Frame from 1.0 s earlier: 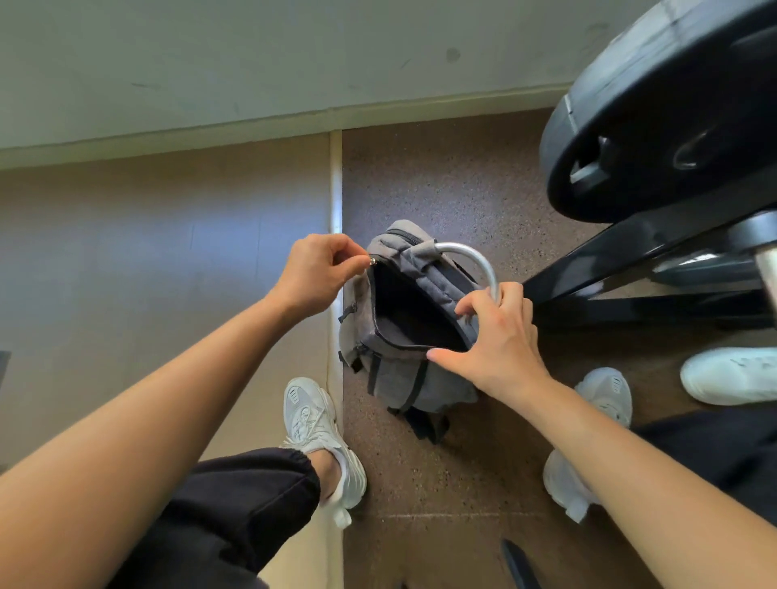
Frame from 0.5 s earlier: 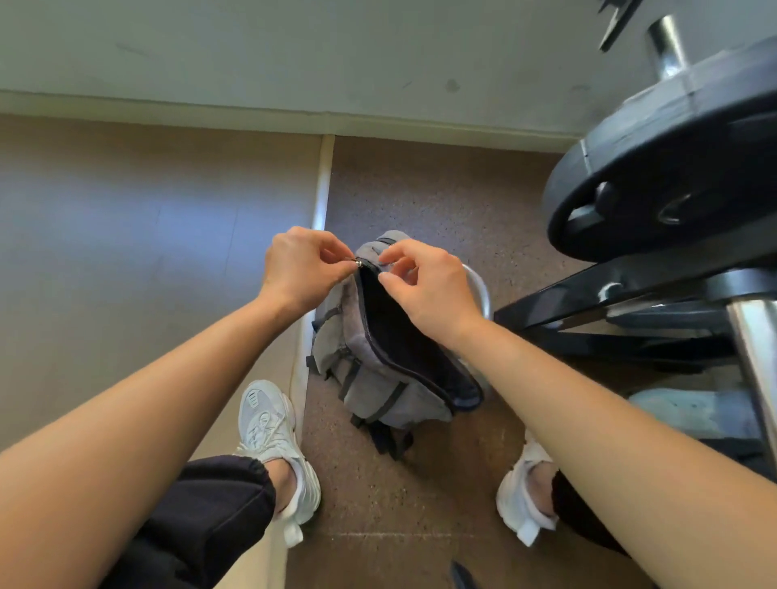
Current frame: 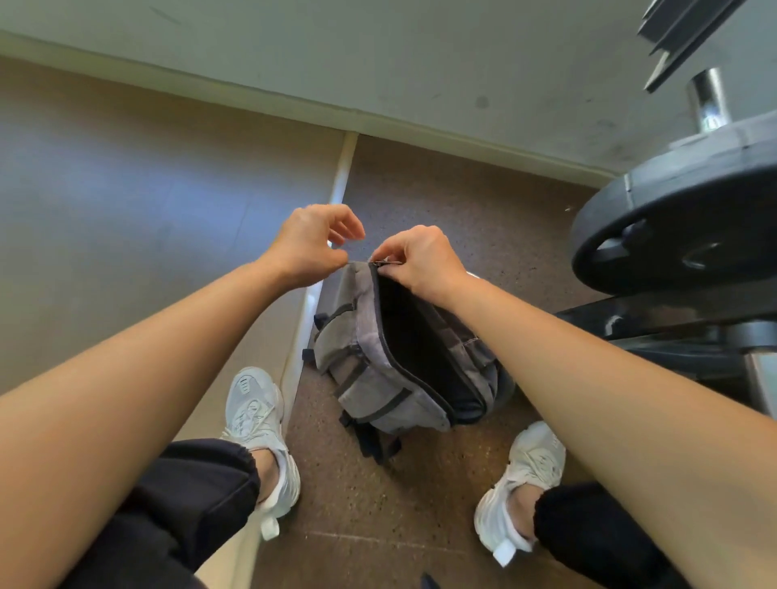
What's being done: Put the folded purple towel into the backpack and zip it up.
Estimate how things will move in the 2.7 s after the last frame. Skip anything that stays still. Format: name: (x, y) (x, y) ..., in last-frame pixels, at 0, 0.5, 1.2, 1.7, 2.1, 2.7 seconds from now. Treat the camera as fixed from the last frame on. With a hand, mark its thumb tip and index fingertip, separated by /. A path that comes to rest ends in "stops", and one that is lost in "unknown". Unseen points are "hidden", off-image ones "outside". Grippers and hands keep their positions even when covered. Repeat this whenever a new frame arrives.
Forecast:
gray backpack: (401, 346) (395, 340) (407, 356) (420, 351) (420, 345) (433, 379)
left hand: (333, 255)/(360, 240) (335, 260)/(344, 260) (406, 378)/(424, 349) (416, 346)/(414, 340) (418, 351)/(416, 343) (440, 392)/(448, 391)
right hand: (382, 270)/(375, 261) (406, 313)/(406, 310) (465, 384)/(456, 373) (472, 447)/(472, 436) (448, 440)/(460, 425) (464, 445)/(462, 441)

